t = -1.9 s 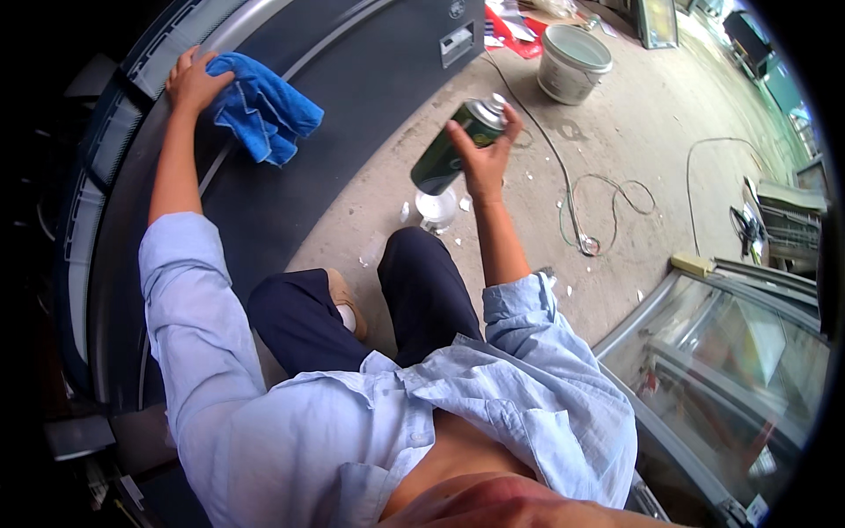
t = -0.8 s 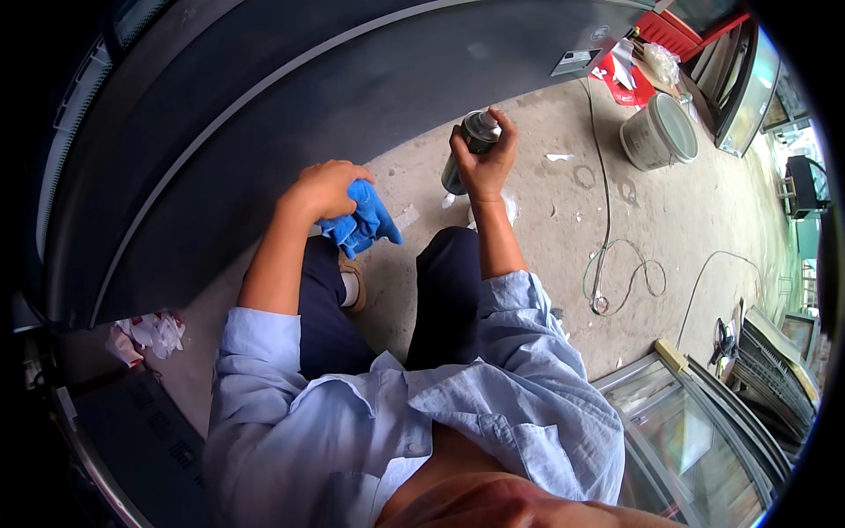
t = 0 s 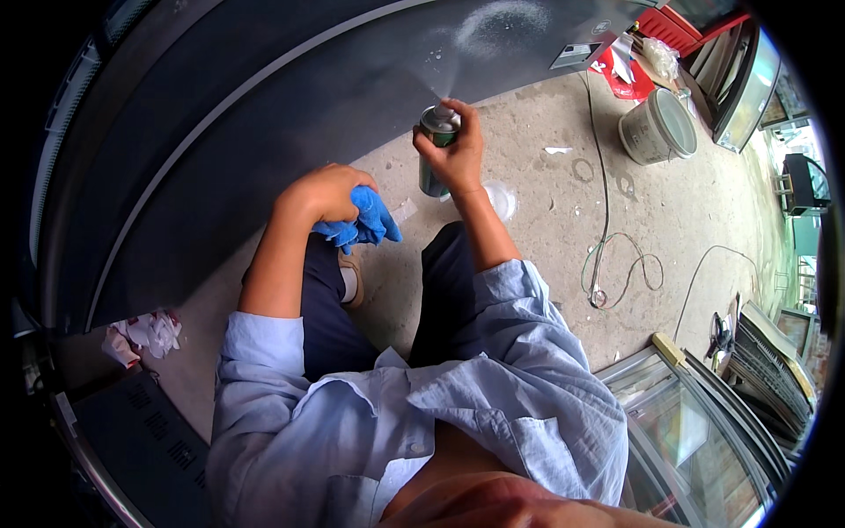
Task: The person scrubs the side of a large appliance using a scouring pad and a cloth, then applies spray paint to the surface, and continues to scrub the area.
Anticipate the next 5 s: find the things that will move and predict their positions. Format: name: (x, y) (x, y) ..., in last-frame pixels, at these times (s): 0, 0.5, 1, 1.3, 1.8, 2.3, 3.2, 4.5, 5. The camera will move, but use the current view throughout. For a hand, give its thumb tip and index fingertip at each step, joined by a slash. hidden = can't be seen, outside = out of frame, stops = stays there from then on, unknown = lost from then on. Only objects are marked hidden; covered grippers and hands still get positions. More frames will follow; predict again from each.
blue cloth: (363, 220) (386, 254) (401, 297) (405, 304) (399, 294) (380, 281) (386, 267) (385, 293) (380, 286)
green spray can: (437, 148) (422, 140) (382, 150) (380, 184) (355, 196) (345, 210) (408, 196) (339, 220) (410, 202)
left hand: (346, 211)/(372, 189) (371, 249)/(394, 236) (389, 283)/(413, 274) (393, 291)/(420, 279) (408, 303)/(415, 295) (402, 318)/(412, 302) (402, 306)/(412, 299) (403, 337)/(413, 321) (398, 329)/(408, 316)
right hand: (418, 132)/(444, 104) (401, 130)/(429, 99) (360, 151)/(375, 113) (363, 186)/(372, 152) (344, 203)/(343, 169) (338, 222)/(327, 192) (394, 196)/(400, 169) (337, 232)/(324, 208) (397, 186)/(411, 161)

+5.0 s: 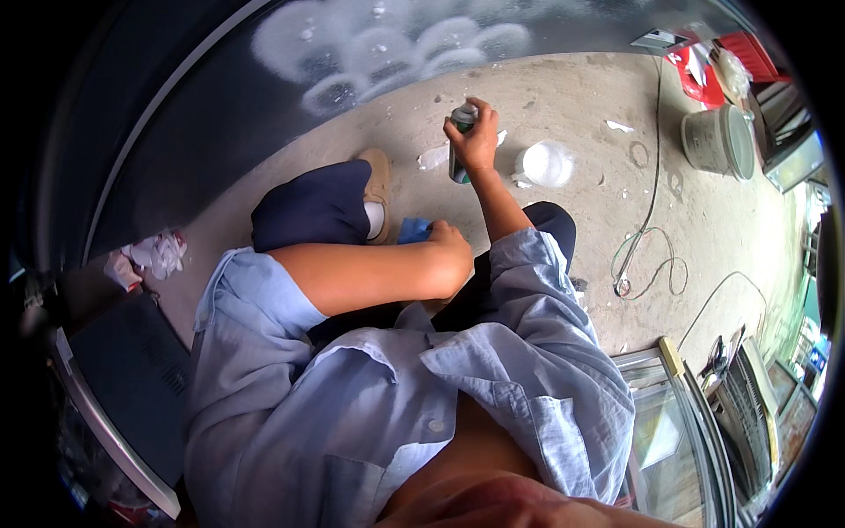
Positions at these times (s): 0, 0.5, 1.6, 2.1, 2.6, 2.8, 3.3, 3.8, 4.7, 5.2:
blue cloth: (415, 231) (442, 270) (454, 181) (456, 174) (476, 188) (503, 198) (562, 151) (644, 172) hidden hidden
green spray can: (461, 143) (579, 141) (552, 336) hidden hidden hidden hidden hidden hidden hidden
steel wool scouring pad: hidden (580, 291) (580, 291) (574, 291) (626, 207) (626, 197) (600, 87) (573, 68) hidden hidden
left hand: (427, 283)/(439, 269) (432, 255)/(450, 252) (445, 184)/(456, 159) (484, 162)/(458, 140) (509, 163)/(502, 148) (552, 171)/(539, 158) (605, 91)/(594, 85) (574, 79)/(564, 75) (530, 174)/(534, 175) (514, 177)/(515, 177)
right hand: (448, 122)/(470, 99) (577, 134)/(631, 154) (565, 329)/(582, 339) (572, 282)/(580, 290) (609, 208)/(611, 199) (605, 197)/(611, 186) (563, 178)/(553, 141) (683, 158)/(683, 163) unknown

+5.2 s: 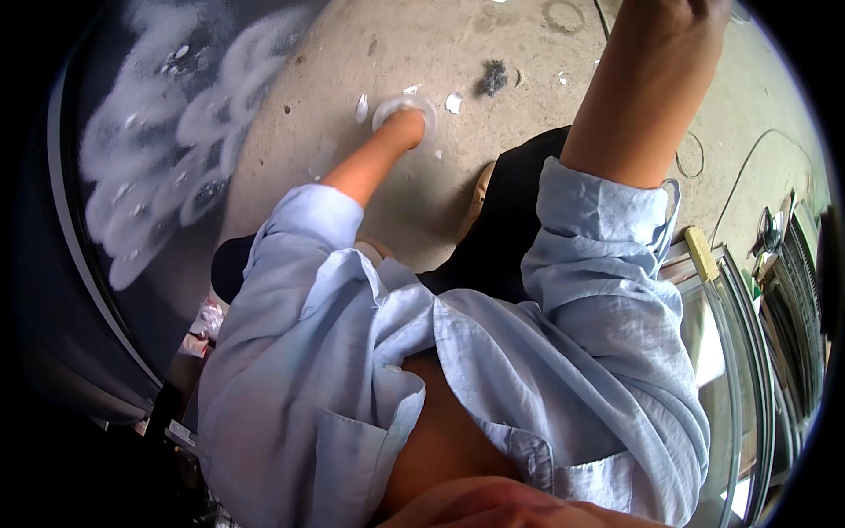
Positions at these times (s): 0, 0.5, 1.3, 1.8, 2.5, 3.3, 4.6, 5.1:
steel wool scouring pad: hidden (402, 128) (404, 129) (408, 144) (138, 92) (172, 53) (167, 57) (179, 51)
left hand: (412, 130)/(419, 123) (407, 131)/(400, 121) (405, 146)/(404, 124) (405, 152)/(401, 132) (153, 92)/(133, 94) (189, 57)/(183, 48) (185, 63)/(172, 52) (183, 60)/(182, 57)

